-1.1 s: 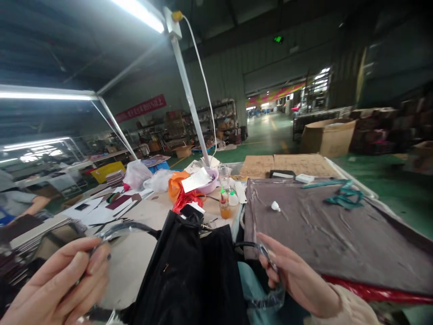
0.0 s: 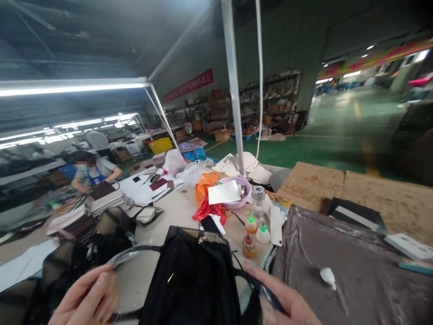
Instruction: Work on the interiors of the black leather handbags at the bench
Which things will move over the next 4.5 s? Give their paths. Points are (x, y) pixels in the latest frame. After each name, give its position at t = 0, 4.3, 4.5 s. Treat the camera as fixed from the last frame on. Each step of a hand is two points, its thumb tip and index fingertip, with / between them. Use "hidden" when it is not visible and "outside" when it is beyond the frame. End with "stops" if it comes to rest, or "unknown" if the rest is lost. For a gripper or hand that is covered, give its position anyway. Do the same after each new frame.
black leather handbag with wrapped handles: (193, 282) outside outside
left hand: (116, 272)/(111, 260) outside outside

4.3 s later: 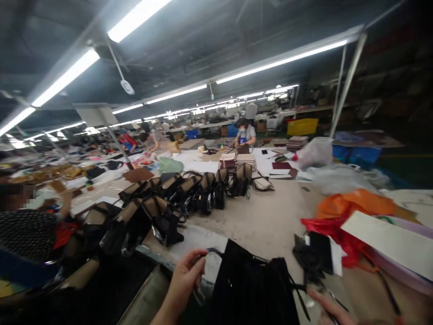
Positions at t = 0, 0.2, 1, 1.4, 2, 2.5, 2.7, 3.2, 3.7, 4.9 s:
black leather handbag with wrapped handles: (252, 291) (251, 299) (243, 258) (242, 237) (238, 243) (239, 234) (239, 233) (242, 235) (240, 234) (239, 232)
left hand: (205, 258)/(206, 252) (206, 254)/(206, 245) (206, 262)/(213, 248) (227, 245)/(233, 236) (221, 234)/(230, 231) (223, 226)/(231, 224) (224, 225)/(231, 218) (231, 225)/(233, 222) (230, 222)/(233, 220) (230, 220)/(232, 220)

